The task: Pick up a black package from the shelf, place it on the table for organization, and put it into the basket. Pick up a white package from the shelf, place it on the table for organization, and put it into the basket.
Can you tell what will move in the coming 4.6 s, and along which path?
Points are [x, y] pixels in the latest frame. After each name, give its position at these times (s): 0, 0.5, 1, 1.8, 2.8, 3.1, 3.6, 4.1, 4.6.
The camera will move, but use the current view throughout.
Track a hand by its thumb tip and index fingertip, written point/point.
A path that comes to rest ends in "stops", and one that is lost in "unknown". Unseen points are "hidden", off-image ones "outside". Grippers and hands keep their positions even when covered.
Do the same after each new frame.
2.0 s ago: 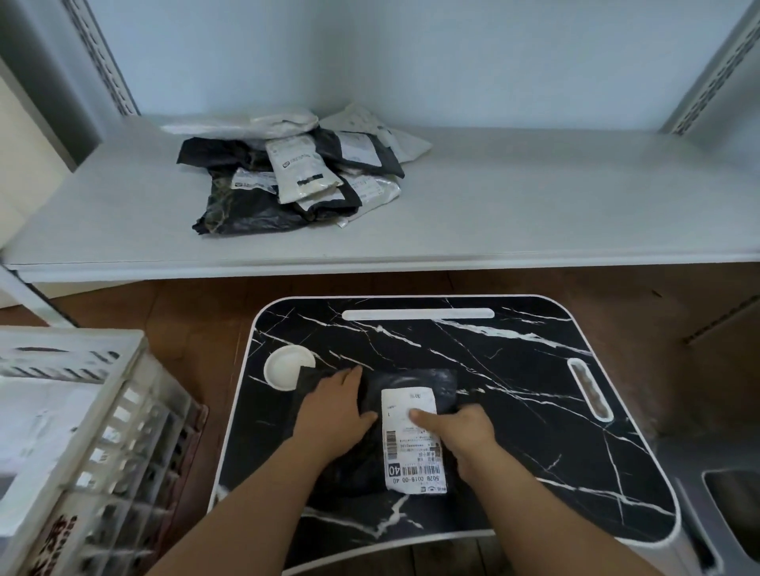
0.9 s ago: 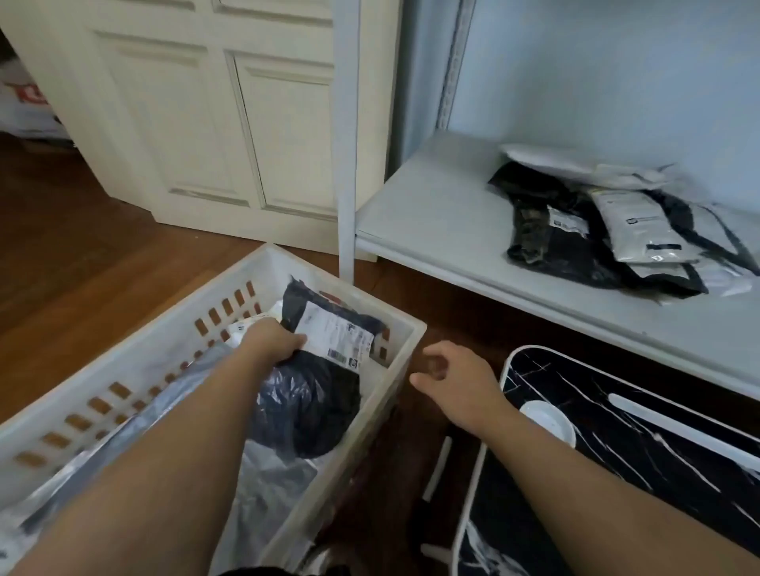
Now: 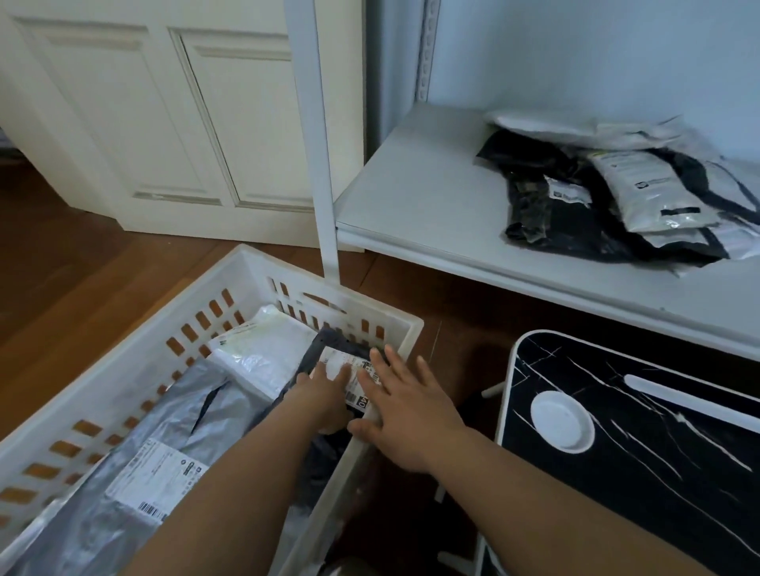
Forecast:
large white padded package: [576, 128] [576, 128] [576, 128] [576, 128] outside outside outside outside outside
left hand: [344, 416]/[343, 363] [494, 280]/[484, 278] [606, 222]/[581, 223] [541, 165]/[532, 156] outside outside/[730, 355] outside outside outside
right hand: [349, 415]/[354, 358] [585, 370]/[601, 331] outside [661, 284]/[687, 263] outside outside outside outside unknown

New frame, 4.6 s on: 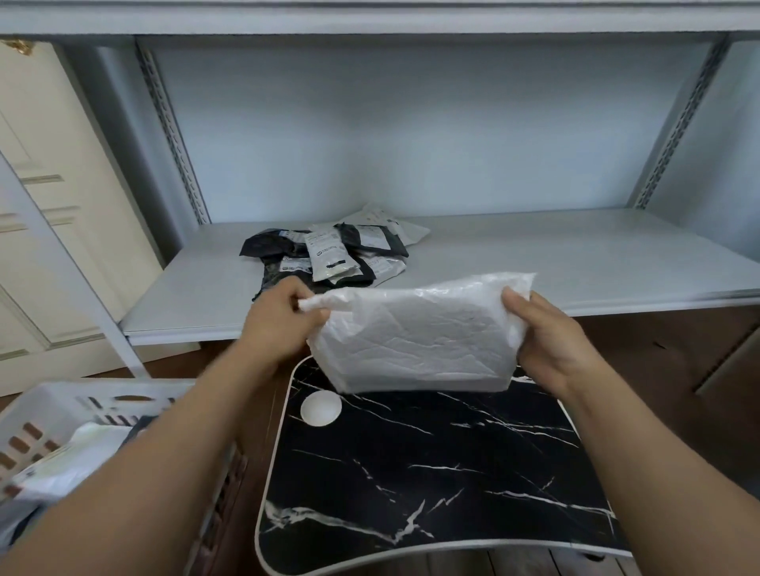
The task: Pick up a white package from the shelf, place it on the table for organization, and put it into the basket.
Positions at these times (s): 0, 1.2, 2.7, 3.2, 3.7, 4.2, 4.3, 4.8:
large white padded package: [418, 336] [390, 432] [379, 434] [377, 427] [378, 432] [378, 432] [378, 431] [383, 442]
left hand: [326, 301]/[312, 298] [335, 452]/[315, 441] [375, 418]/[367, 392] [374, 411]/[369, 386] [374, 413]/[367, 391] [372, 413]/[365, 389] [369, 413]/[365, 386] [369, 469]/[358, 440]
right hand: [500, 294]/[496, 291] [452, 443]/[475, 434] [381, 426]/[388, 400] [380, 419]/[383, 393] [379, 405]/[375, 384] [394, 405]/[406, 377] [387, 415]/[388, 388] [377, 483]/[380, 455]

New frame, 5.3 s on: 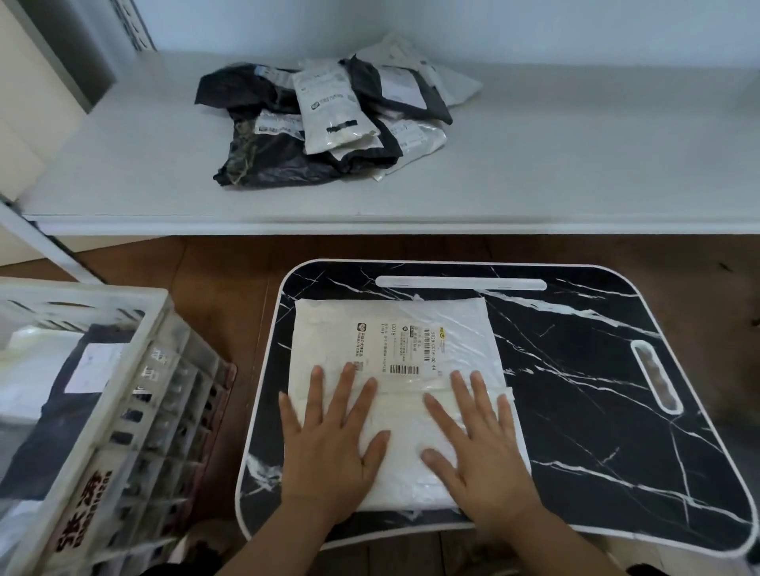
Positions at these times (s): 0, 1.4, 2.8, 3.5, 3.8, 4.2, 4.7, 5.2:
large white padded package: [400, 401] [17, 399] [17, 493] stops
small narrow white package: [332, 107] [332, 107] [332, 107] [336, 103] [307, 77] [406, 317] [414, 393] [412, 407]
left hand: [383, 430]/[367, 383] outside [80, 311]/[32, 271] [339, 126]/[332, 121] [279, 94]/[274, 63] [302, 245]/[319, 242] [384, 379]/[375, 343] [400, 417]/[406, 379]
right hand: [420, 444]/[427, 393] outside/[27, 374] [170, 338]/[200, 296] [419, 268]/[431, 252] [434, 260]/[437, 257] [598, 248]/[503, 275] [445, 387]/[450, 352] [419, 401]/[419, 370]

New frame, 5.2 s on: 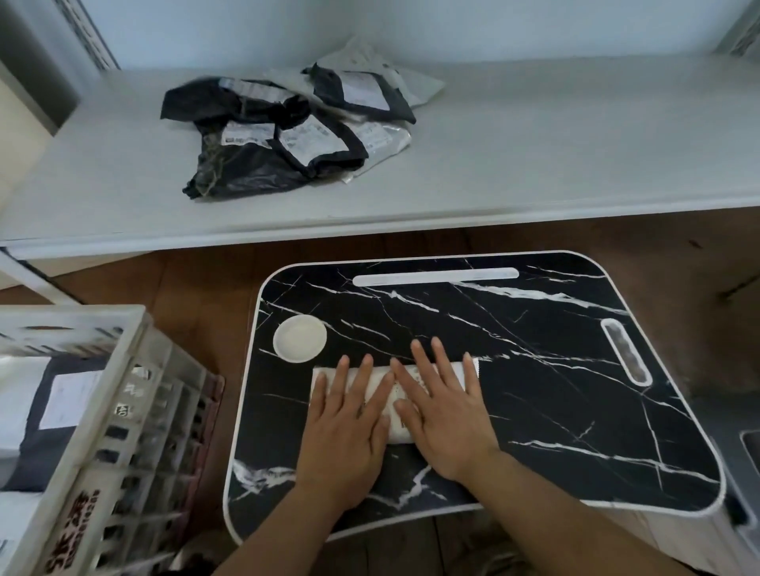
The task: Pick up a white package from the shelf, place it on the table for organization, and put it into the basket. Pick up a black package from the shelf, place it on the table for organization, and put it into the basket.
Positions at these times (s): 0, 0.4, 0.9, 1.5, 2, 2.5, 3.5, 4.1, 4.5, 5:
small narrow white package: [394, 400] [396, 404] [399, 404] [399, 403] [399, 400] [371, 341] [35, 417] [22, 424] [18, 409] [18, 409]
left hand: [381, 411]/[386, 373] [386, 414]/[383, 375] [390, 418]/[383, 383] [400, 417]/[389, 366] [394, 432]/[379, 369] [328, 353]/[263, 276] outside [40, 397]/[21, 384] [89, 259]/[69, 239] [251, 199]/[237, 195]
right hand: [399, 394]/[398, 364] [400, 404]/[399, 372] [407, 418]/[426, 361] [461, 423]/[467, 366] [444, 401]/[474, 371] [403, 347]/[402, 336] [9, 435]/[24, 392] [16, 428]/[31, 388] [235, 287]/[251, 248] [385, 300]/[402, 258]

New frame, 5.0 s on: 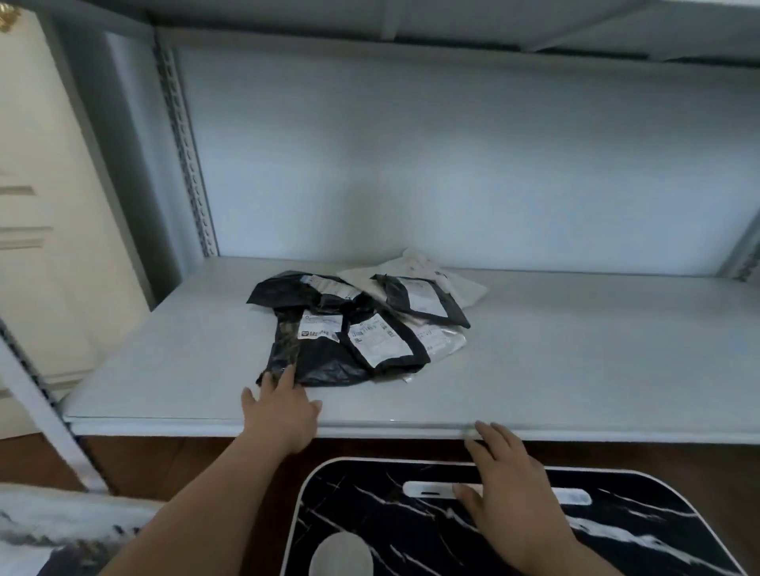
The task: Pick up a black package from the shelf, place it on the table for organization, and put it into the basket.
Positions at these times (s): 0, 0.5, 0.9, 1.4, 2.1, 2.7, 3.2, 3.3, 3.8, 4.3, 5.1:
large glossy black package: [312, 348] [320, 305] [397, 409] outside outside outside outside outside outside outside outside
small black package with large label: [382, 341] [382, 341] [459, 418] [451, 473] stops
left hand: [318, 395]/[302, 386] [281, 264]/[283, 252] [363, 346]/[374, 358] outside outside outside outside outside outside outside outside
right hand: [454, 539]/[468, 480] [444, 474]/[469, 429] [564, 471]/[494, 506] outside outside outside outside outside outside outside outside

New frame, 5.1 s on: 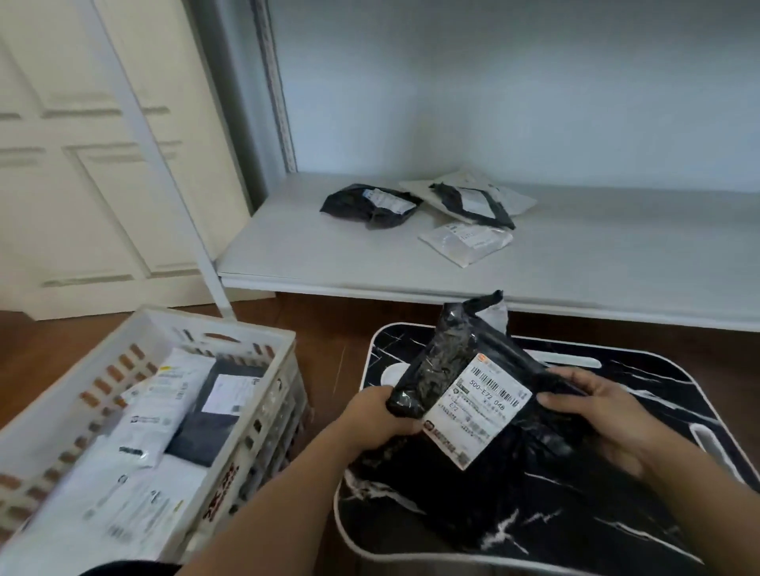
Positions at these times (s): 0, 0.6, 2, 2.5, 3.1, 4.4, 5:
large glossy black package: [475, 428] [189, 394] [166, 404] [192, 385] stops
small black package with large label: [489, 314] [489, 314] [489, 314] [470, 343] [484, 379] [478, 455] [480, 464]
left hand: [420, 432]/[410, 418] [104, 388]/[107, 376] [214, 372]/[205, 361] [369, 307]/[357, 283] [485, 353]/[438, 334] [483, 428]/[467, 409] [480, 438]/[475, 414]
right hand: [536, 403]/[529, 378] [226, 395]/[240, 370] [213, 416]/[223, 376] [468, 322]/[454, 281] [507, 342]/[511, 344] [490, 441]/[495, 424] [486, 444]/[491, 420]

